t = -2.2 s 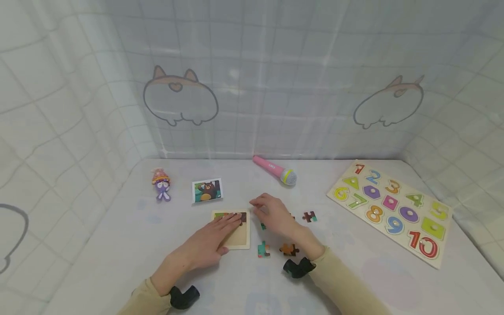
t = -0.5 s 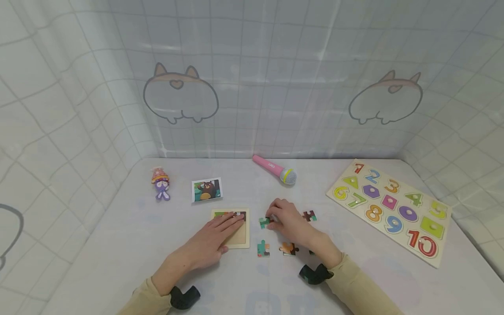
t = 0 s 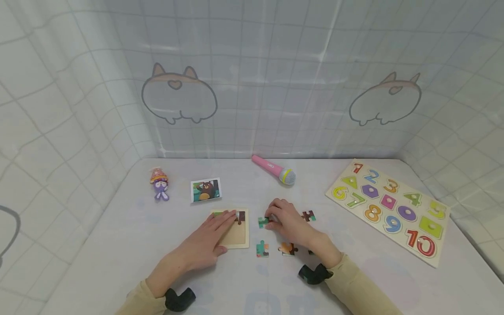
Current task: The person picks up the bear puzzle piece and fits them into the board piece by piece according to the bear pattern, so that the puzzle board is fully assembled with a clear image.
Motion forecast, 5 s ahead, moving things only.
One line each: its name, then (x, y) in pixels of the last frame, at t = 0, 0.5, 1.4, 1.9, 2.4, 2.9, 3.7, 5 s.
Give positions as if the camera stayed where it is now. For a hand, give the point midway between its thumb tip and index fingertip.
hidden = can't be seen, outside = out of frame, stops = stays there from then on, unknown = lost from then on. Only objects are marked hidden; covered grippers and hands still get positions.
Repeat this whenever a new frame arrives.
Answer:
green jigsaw piece: (264, 222) (264, 222) (253, 219) (237, 219) (223, 223) (217, 226) (216, 227) hidden
left hand: (224, 233) (208, 235) (208, 235) (209, 236) (209, 235) (209, 234) (208, 239) (211, 239)
right hand: (259, 225) (258, 225) (248, 221) (232, 222) (217, 227) (211, 229) (210, 231) (231, 218)

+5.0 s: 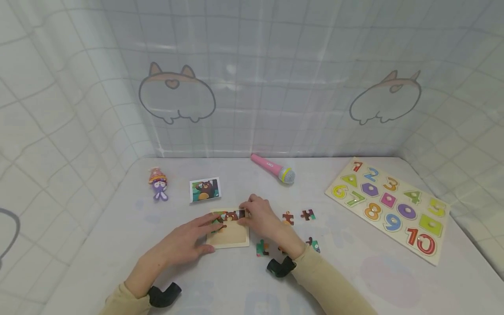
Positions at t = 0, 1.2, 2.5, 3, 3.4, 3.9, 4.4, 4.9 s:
right hand: (231, 217) (233, 215) (254, 211) (281, 213) (284, 219) stops

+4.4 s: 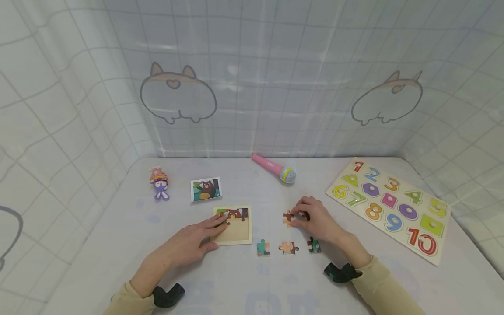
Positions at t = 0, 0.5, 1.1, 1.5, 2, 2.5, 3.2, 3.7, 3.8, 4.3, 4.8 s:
brown and orange jigsaw piece: (289, 218) (289, 218) (289, 218) (288, 218) (282, 217) (261, 218) (232, 218) (231, 221) stops
right hand: (284, 222) (284, 222) (284, 222) (284, 221) (278, 220) (256, 219) (228, 219) (225, 223) stops

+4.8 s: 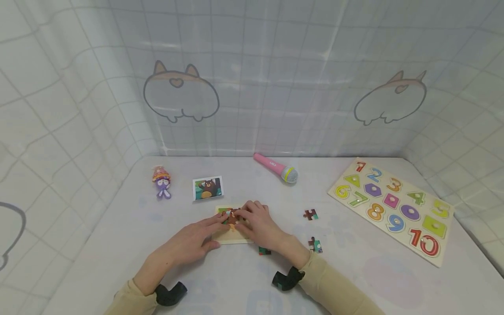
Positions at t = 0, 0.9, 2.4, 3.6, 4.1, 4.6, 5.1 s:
right hand: (227, 224) (226, 223) (228, 221) (262, 217) (293, 214) (306, 215) (306, 217)

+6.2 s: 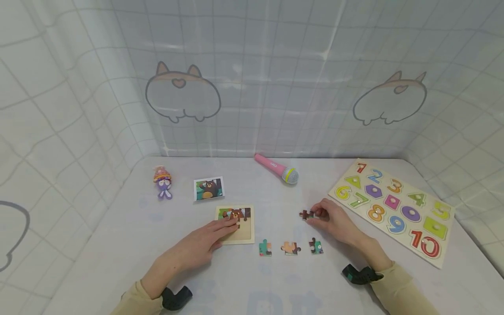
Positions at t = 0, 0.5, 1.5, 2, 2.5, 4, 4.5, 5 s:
dark brown and green jigsaw piece: (306, 214) (298, 214) (251, 217) (245, 219) stops
right hand: (304, 219) (295, 218) (247, 220) (241, 221) (239, 226) (240, 225) (240, 224) (256, 236)

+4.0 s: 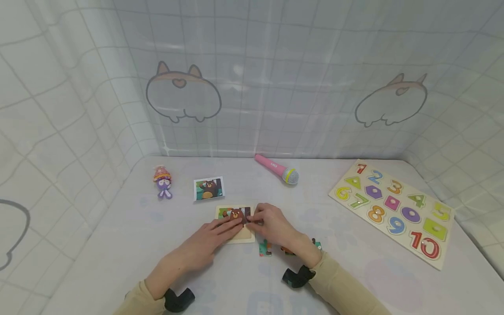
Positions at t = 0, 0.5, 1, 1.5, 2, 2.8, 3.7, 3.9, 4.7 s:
teal and orange jigsaw piece: (265, 249) (265, 249) (265, 249) (265, 248) (264, 247) (264, 247) (250, 232) (241, 230) (223, 229)
right hand: (239, 225) (240, 224) (255, 236) (261, 253) (259, 253) (260, 252) (245, 239) (235, 236) (217, 236)

